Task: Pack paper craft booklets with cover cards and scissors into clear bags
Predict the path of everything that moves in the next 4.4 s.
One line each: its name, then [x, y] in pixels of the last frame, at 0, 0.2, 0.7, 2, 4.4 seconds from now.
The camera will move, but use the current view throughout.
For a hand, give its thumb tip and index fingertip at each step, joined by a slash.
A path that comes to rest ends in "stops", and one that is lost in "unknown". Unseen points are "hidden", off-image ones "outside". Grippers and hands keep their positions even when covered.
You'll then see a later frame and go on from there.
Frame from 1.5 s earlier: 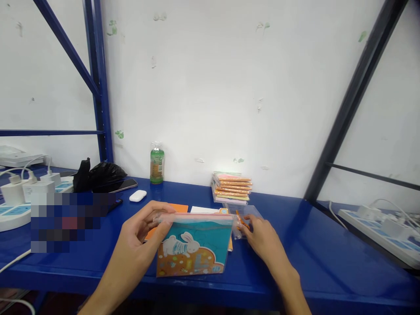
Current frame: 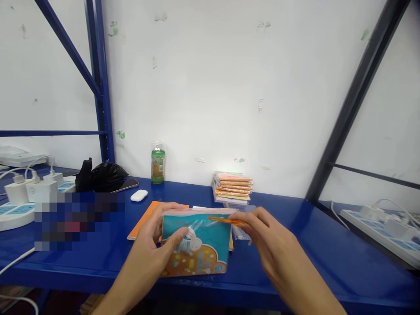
small orange scissors: [226, 220] [232, 217] [226, 226] [193, 262] hidden
left hand: [190, 223]/[186, 209] [192, 225]/[187, 211] [195, 229]/[189, 216] [182, 220]/[180, 215] unknown
right hand: [246, 229]/[228, 220] [242, 223]/[233, 203] [245, 224]/[228, 208] [232, 224]/[225, 214] [282, 200]/[270, 199]

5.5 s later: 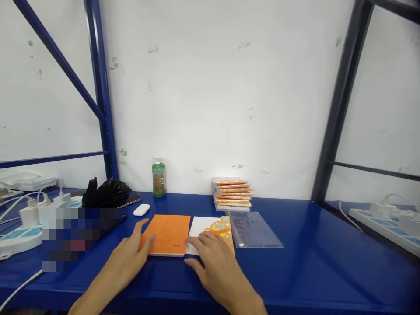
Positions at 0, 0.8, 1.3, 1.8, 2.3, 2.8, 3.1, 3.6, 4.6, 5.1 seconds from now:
stack of colored craft sheets: [167, 235] [168, 235] [157, 246] [157, 258] [154, 290] [174, 244] [176, 234] [185, 242] [186, 244] [186, 245]
orange sheet with crab drawing: [167, 234] [167, 234] [157, 245] [157, 257] [153, 289] [174, 245] [176, 238] [185, 245] [186, 245] [177, 243]
left hand: [151, 230]/[148, 220] [145, 229]/[151, 229] [138, 249]/[137, 226] [144, 253]/[139, 249] [137, 287]/[130, 279] [152, 247]/[149, 232] [161, 226]/[166, 211] [154, 220]/[163, 213] [162, 228]/[162, 216] [150, 224]/[151, 221]
right hand: [189, 258]/[185, 244] [183, 260]/[178, 258] [187, 251]/[180, 248] [177, 270]/[185, 288] [174, 295]/[184, 314] [188, 243]/[192, 268] [194, 240]/[194, 241] [200, 241]/[199, 237] [197, 240]/[195, 235] [197, 245]/[195, 239]

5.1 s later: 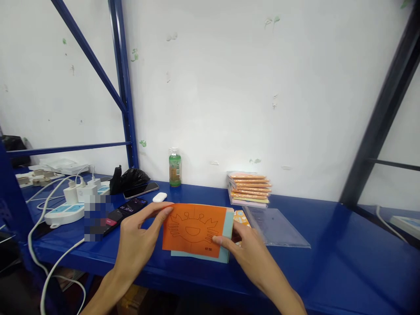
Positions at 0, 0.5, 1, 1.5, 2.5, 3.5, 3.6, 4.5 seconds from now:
stack of colored craft sheets: [202, 234] [201, 231] [201, 233] [199, 232] [197, 240] [197, 237] [197, 236] [189, 225]
orange sheet with crab drawing: [194, 230] [141, 200] [185, 200] hidden hidden hidden hidden hidden
orange rabbit cover card: [241, 219] [241, 219] [241, 219] [241, 219] [241, 219] [242, 215] [245, 212] [214, 230]
left hand: [171, 210]/[172, 207] [117, 194]/[118, 182] [170, 204]/[169, 196] [191, 217]/[188, 210] [192, 221]/[186, 218] [196, 226]/[193, 221] [196, 224]/[193, 220] [188, 215]/[187, 209]
right hand: [216, 235]/[213, 229] [217, 234]/[213, 230] [218, 236]/[218, 234] [216, 235]/[212, 227] [256, 231]/[266, 247] [252, 211]/[267, 231] [261, 207]/[273, 229] [228, 234]/[229, 217]

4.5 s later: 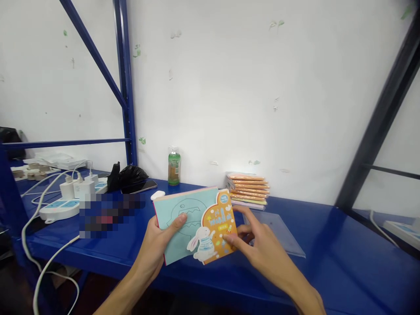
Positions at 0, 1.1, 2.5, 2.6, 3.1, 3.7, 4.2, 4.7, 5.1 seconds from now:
stack of colored craft sheets: [188, 224] [204, 233] [188, 222] [188, 222] [187, 222] [188, 225] [186, 214] [199, 241] [213, 206]
orange rabbit cover card: [215, 229] [221, 237] [209, 224] [208, 224] [206, 222] [207, 229] [206, 216] [201, 236] [210, 221]
clear plastic bag: [279, 232] [279, 232] [259, 224] [259, 224] [260, 237] [259, 229] [239, 214] [216, 233] [216, 218]
left hand: [188, 213]/[186, 208] [214, 237]/[211, 224] [196, 218]/[192, 206] [196, 217]/[191, 205] [193, 215]/[187, 203] [195, 219]/[190, 204] [193, 214]/[187, 203] [189, 237]/[192, 231] [188, 220]/[165, 184]
right hand: [227, 234]/[228, 217] [233, 226]/[230, 202] [279, 228]/[288, 219] [286, 223]/[298, 209] [263, 218]/[252, 209] [271, 210]/[258, 202] [244, 215]/[266, 189] [231, 236]/[222, 230] [233, 216]/[227, 210]

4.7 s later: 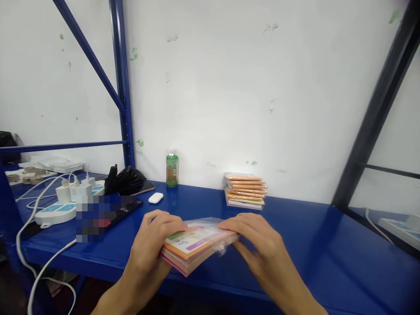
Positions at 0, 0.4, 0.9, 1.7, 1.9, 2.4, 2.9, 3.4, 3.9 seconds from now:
stack of colored craft sheets: [196, 243] [208, 208] [200, 227] [190, 224] [191, 230] [205, 244] [210, 247] [207, 246] [210, 249]
orange rabbit cover card: [197, 238] [206, 223] [194, 240] [187, 235] [189, 239] [202, 257] [207, 261] [203, 259] [206, 262]
clear plastic bag: [211, 234] [212, 219] [200, 226] [190, 224] [191, 229] [205, 243] [210, 246] stops
small orange scissors: hidden hidden hidden [226, 233] [231, 233] [235, 226] [242, 215] [212, 244] [200, 265]
left hand: [185, 239]/[188, 233] [184, 222]/[161, 187] [184, 212]/[184, 201] [178, 209]/[180, 201] [180, 211]/[179, 199] [183, 215]/[188, 213] [193, 224]/[195, 213] [190, 225]/[192, 214] [192, 222]/[189, 215]
right hand: [227, 237]/[218, 231] [228, 217]/[223, 211] [219, 219]/[213, 210] [226, 235]/[227, 236] [232, 222]/[234, 236] [245, 212]/[229, 224] [262, 205]/[240, 210] [220, 228]/[214, 241] [238, 230]/[234, 210]

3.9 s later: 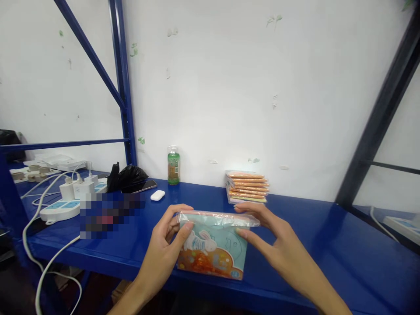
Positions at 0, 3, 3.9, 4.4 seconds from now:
stack of colored craft sheets: [212, 246] [249, 171] [251, 171] [252, 171]
clear plastic bag: [213, 244] [249, 170] [251, 170] [252, 170]
left hand: [194, 219]/[191, 211] [241, 169]/[239, 165] [246, 182]/[245, 175] [243, 186]/[241, 180]
right hand: [240, 227]/[236, 208] [255, 188]/[263, 178] [263, 186]/[264, 182] [262, 189]/[263, 187]

